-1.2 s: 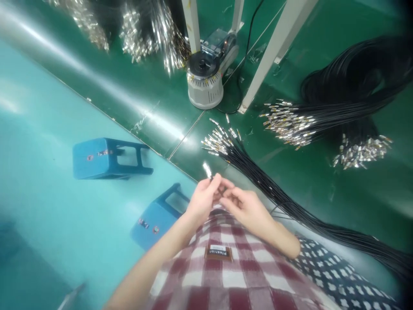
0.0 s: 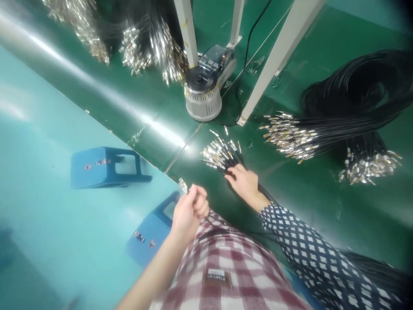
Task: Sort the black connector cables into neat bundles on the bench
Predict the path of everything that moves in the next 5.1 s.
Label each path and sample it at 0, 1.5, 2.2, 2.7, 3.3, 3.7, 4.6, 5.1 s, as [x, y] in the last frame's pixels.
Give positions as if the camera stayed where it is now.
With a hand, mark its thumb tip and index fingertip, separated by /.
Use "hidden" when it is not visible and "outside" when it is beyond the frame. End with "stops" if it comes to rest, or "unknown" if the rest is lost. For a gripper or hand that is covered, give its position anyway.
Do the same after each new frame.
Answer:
bunch of black connector cables: [187, 191] [205, 188] [194, 192] [219, 196] [212, 192] [203, 192] [204, 197] [207, 196]
black connector cable: hidden hidden [235, 188] [244, 204] [239, 200] [227, 196] [229, 198] [239, 205]
left hand: [196, 184]/[205, 196] [228, 186]/[224, 182] [207, 183]/[210, 199] [243, 198]/[239, 197] [239, 197]/[236, 198] [230, 194]/[226, 194] [218, 194]/[222, 197] [225, 193]/[230, 193]
right hand: [228, 174]/[229, 173] [235, 205]/[232, 213] [235, 189]/[235, 192] [251, 212]/[250, 218] [237, 206]/[237, 207] [242, 215]/[239, 205] [232, 199]/[231, 209] [251, 215]/[251, 219]

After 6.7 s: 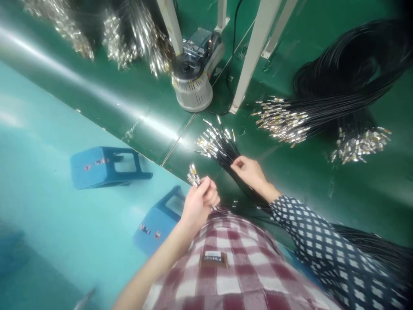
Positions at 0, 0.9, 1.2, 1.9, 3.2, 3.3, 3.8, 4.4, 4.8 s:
black connector cable: [232, 165] [225, 186] [224, 186] hidden hidden hidden hidden hidden hidden
black connector cable: hidden hidden hidden [236, 170] [224, 194] [220, 197] hidden hidden hidden
black connector cable: hidden hidden hidden hidden hidden hidden [233, 170] [234, 190] [240, 201]
left hand: [209, 176]/[213, 189] [224, 180]/[223, 182] [221, 179]/[219, 182] [202, 174]/[207, 198] [215, 176]/[219, 173] [217, 180]/[222, 186] [204, 177]/[208, 192] [228, 185]/[227, 180] [220, 180]/[220, 181]
right hand: [233, 166]/[233, 167] [230, 191]/[229, 193] [242, 204]/[241, 199] [236, 170]/[237, 173] [231, 206]/[231, 216] [224, 198]/[230, 208] [233, 173]/[235, 174] [243, 201]/[246, 203] [258, 215]/[261, 220]

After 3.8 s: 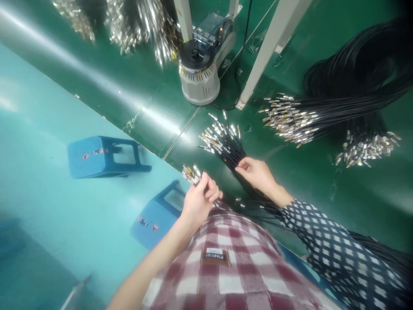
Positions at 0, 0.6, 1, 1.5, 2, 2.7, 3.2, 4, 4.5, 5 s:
bunch of black connector cables: [196, 179] [206, 179] [201, 182] [219, 186] [234, 189] [244, 189] [246, 191] [242, 187] [248, 196] [259, 203]
black connector cable: [237, 167] [239, 188] [246, 199] [262, 205] [276, 209] [283, 211] [273, 207] [279, 213] [276, 216] [278, 219]
left hand: [210, 173]/[213, 188] [235, 182]/[234, 177] [227, 176]/[227, 178] [251, 190]/[250, 186] [265, 194]/[251, 209] [274, 197]/[257, 212] [277, 201]/[256, 212] [270, 197]/[253, 213] [274, 206]/[255, 218] [282, 215]/[262, 228]
right hand: [237, 171]/[239, 172] [247, 199]/[251, 201] [262, 214]/[266, 219] [261, 210]/[252, 217] [278, 219]/[278, 210] [276, 216]/[277, 204] [282, 219]/[271, 219] [284, 219]/[280, 221] [284, 223]/[279, 226] [281, 222]/[281, 225]

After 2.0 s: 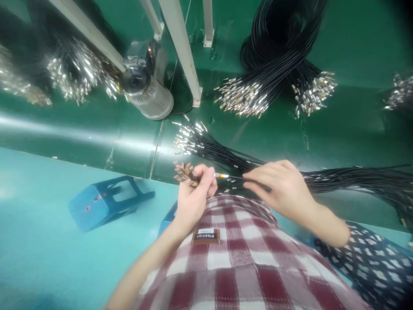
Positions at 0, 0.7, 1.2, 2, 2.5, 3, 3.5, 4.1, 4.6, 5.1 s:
bunch of black connector cables: [188, 176] [195, 172] [199, 173] [196, 171] [203, 176] [215, 177] [218, 175] [220, 194] [224, 248] [207, 226]
black connector cable: [235, 177] [235, 175] [225, 176] [235, 179] [230, 182] [234, 183] [234, 182] [235, 194] [244, 214] [243, 203]
left hand: [215, 169]/[211, 186] [222, 168]/[216, 186] [226, 170]/[216, 186] [221, 170]/[214, 188] [227, 174]/[217, 192] [235, 179]/[223, 196] [235, 178]/[223, 194] [230, 190]/[222, 202] [238, 225]/[238, 235] [228, 205]/[229, 207]
right hand: [243, 184]/[243, 177] [232, 182]/[231, 172] [233, 183]/[225, 186] [242, 182]/[241, 185] [234, 185]/[233, 188] [236, 185]/[238, 188] [232, 185]/[237, 187] [230, 191]/[239, 195] [251, 234]/[237, 217] [256, 183]/[251, 189]

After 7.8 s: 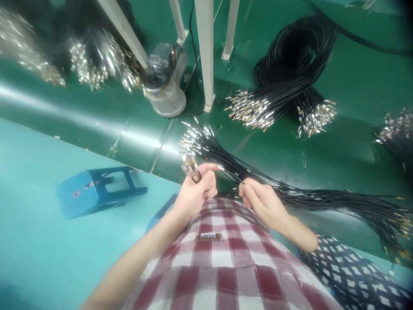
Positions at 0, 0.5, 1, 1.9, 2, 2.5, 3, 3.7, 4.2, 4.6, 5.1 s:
bunch of black connector cables: [192, 171] [178, 181] [143, 181] [161, 182] [162, 182] [156, 180] [158, 182] [173, 172] [168, 173] [159, 180] [161, 178]
black connector cable: [232, 176] [216, 186] hidden hidden hidden hidden hidden hidden hidden hidden hidden
black connector cable: hidden hidden [206, 159] [196, 181] [202, 184] [195, 181] hidden hidden hidden hidden hidden
black connector cable: hidden hidden hidden hidden hidden hidden [203, 162] [204, 179] [192, 175] hidden hidden
black connector cable: hidden hidden hidden hidden hidden hidden hidden hidden hidden [202, 165] [203, 174]
left hand: [217, 171]/[221, 171] [188, 170]/[194, 187] [160, 175]/[163, 203] [187, 173]/[185, 179] [185, 173]/[182, 180] [179, 172]/[180, 170] [170, 171]/[174, 189] [196, 169]/[197, 173] [190, 171]/[195, 174] [173, 171]/[177, 178] [178, 170]/[180, 172]
right hand: [244, 185]/[243, 200] [231, 176]/[231, 190] [206, 160]/[207, 161] [204, 184]/[206, 189] [214, 188]/[216, 192] [211, 190]/[213, 198] [202, 162]/[205, 163] [211, 192]/[214, 197] [196, 185]/[198, 188] [203, 167]/[205, 165] [204, 178]/[210, 181]

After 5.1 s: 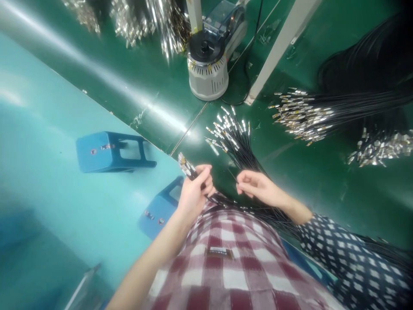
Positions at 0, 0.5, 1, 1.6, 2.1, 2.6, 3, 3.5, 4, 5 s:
bunch of black connector cables: [190, 171] [203, 174] [197, 176] [197, 181] [212, 186] [214, 188] [216, 189] [216, 185] [223, 188] [218, 187]
black connector cable: [234, 177] [235, 190] [236, 199] [240, 199] [258, 210] [259, 209] [251, 205] [252, 203] [251, 203] [262, 205]
left hand: [211, 168]/[211, 169] [234, 182]/[234, 180] [226, 180]/[229, 177] [217, 177]/[224, 187] [238, 190]/[232, 208] [241, 194]/[237, 212] [245, 196]/[237, 214] [244, 193]/[237, 211] [251, 196]/[239, 215] [243, 195]/[236, 211]
right hand: [235, 184]/[239, 187] [244, 200]/[245, 203] [251, 211]/[252, 211] [244, 206]/[244, 205] [262, 215]/[265, 214] [259, 213]/[261, 205] [255, 211]/[255, 210] [255, 208]/[258, 205] [258, 205]/[257, 208] [279, 200]/[267, 206]

